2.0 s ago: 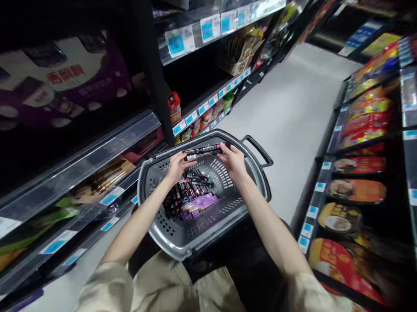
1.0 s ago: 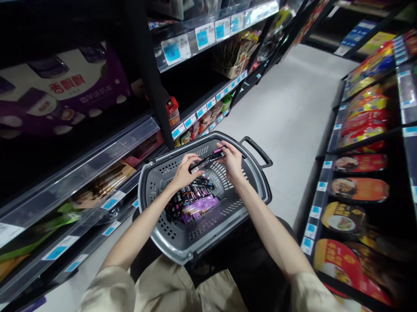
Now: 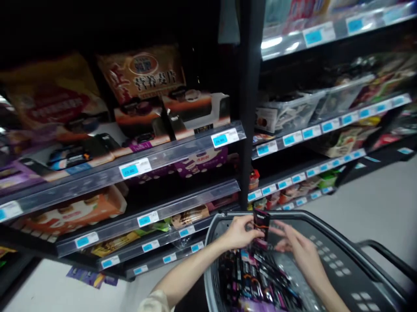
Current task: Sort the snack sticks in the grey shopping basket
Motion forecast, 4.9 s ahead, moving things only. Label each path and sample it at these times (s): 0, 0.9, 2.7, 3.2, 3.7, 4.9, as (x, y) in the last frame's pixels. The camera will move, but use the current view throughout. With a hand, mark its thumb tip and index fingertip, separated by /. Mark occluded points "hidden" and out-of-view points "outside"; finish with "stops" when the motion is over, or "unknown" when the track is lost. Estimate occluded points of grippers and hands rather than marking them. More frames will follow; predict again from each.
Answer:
black and magenta snack sticks: (261, 228) (133, 148) hidden hidden hidden hidden
black and magenta snack sticks: hidden hidden hidden hidden (265, 256) (267, 242)
left hand: (268, 237)/(262, 227) (137, 139)/(150, 130) unknown
right hand: (282, 227)/(274, 222) (249, 259)/(248, 263) (278, 274)/(276, 275) (273, 281)/(274, 276) (269, 268)/(276, 261) (274, 251)/(272, 248)

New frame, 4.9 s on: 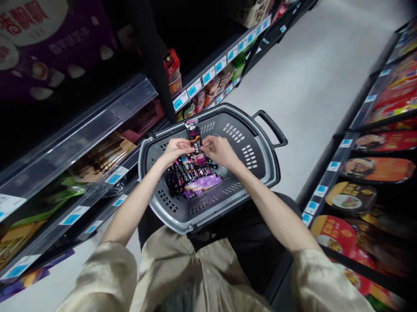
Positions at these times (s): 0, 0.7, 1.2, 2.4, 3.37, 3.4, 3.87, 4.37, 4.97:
left hand: (196, 151)/(192, 146) (198, 148)/(191, 148) (199, 148)/(192, 146) (199, 148)/(190, 147) (204, 154)/(199, 161) (204, 154)/(198, 161) (201, 152)/(193, 161) (196, 150)/(190, 161) (195, 152)/(191, 163)
right hand: (203, 148)/(201, 146) (203, 146)/(199, 140) (206, 145)/(202, 137) (199, 147)/(201, 134) (206, 145)/(204, 131) (206, 145)/(204, 131) (206, 146)/(204, 130) (203, 149)/(201, 131) (205, 150)/(201, 136)

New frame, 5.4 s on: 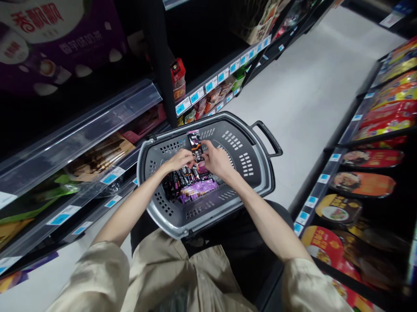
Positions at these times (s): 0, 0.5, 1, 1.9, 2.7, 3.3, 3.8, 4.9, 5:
right hand: (205, 155)/(201, 143) (204, 155)/(200, 145) (201, 155)/(198, 146) (200, 153)/(206, 151) (196, 148)/(204, 145) (193, 145)/(194, 153) (193, 146)/(198, 155) (193, 149)/(196, 150) (193, 150)/(196, 150)

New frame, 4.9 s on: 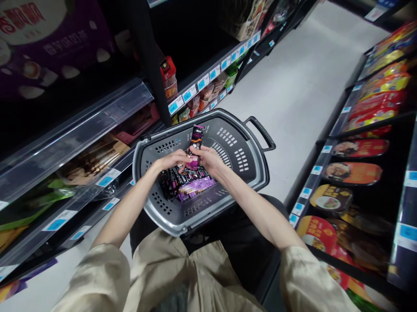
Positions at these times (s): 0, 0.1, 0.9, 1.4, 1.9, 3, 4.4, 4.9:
black and magenta snack sticks: (194, 147) (194, 147) (197, 142) (195, 142) (193, 146) (194, 144) (190, 157) (189, 155)
left hand: (193, 161)/(184, 169) (192, 161)/(183, 169) (192, 150)/(186, 164) (190, 145)/(185, 159) (190, 144)/(190, 148) (192, 144)/(191, 148) (192, 153)/(190, 150) (193, 152)/(188, 150)
right hand: (187, 148)/(191, 148) (187, 148)/(190, 148) (188, 147)/(191, 147) (191, 141)/(193, 144) (190, 144)/(191, 148) (189, 146)/(189, 147) (182, 161)/(186, 162) (182, 156)/(185, 160)

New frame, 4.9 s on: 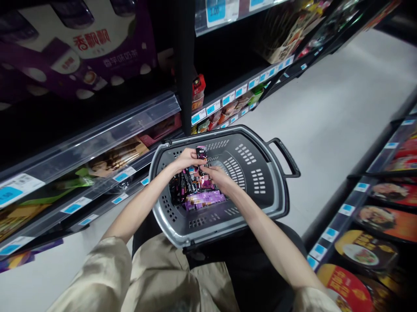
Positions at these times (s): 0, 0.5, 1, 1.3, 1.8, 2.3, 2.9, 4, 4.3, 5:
black and magenta snack sticks: (203, 166) (209, 159) (214, 161) (212, 156) (227, 150) (222, 154) stops
left hand: (208, 164)/(203, 161) (209, 170)/(206, 156) (212, 168)/(209, 166) (212, 165)/(208, 162) (208, 158)/(206, 148) (202, 146)/(203, 146) stops
right hand: (196, 166)/(199, 171) (212, 156)/(203, 158) (208, 161)/(217, 157) (213, 158)/(216, 155) (222, 156)/(230, 154) (216, 160)/(222, 157) stops

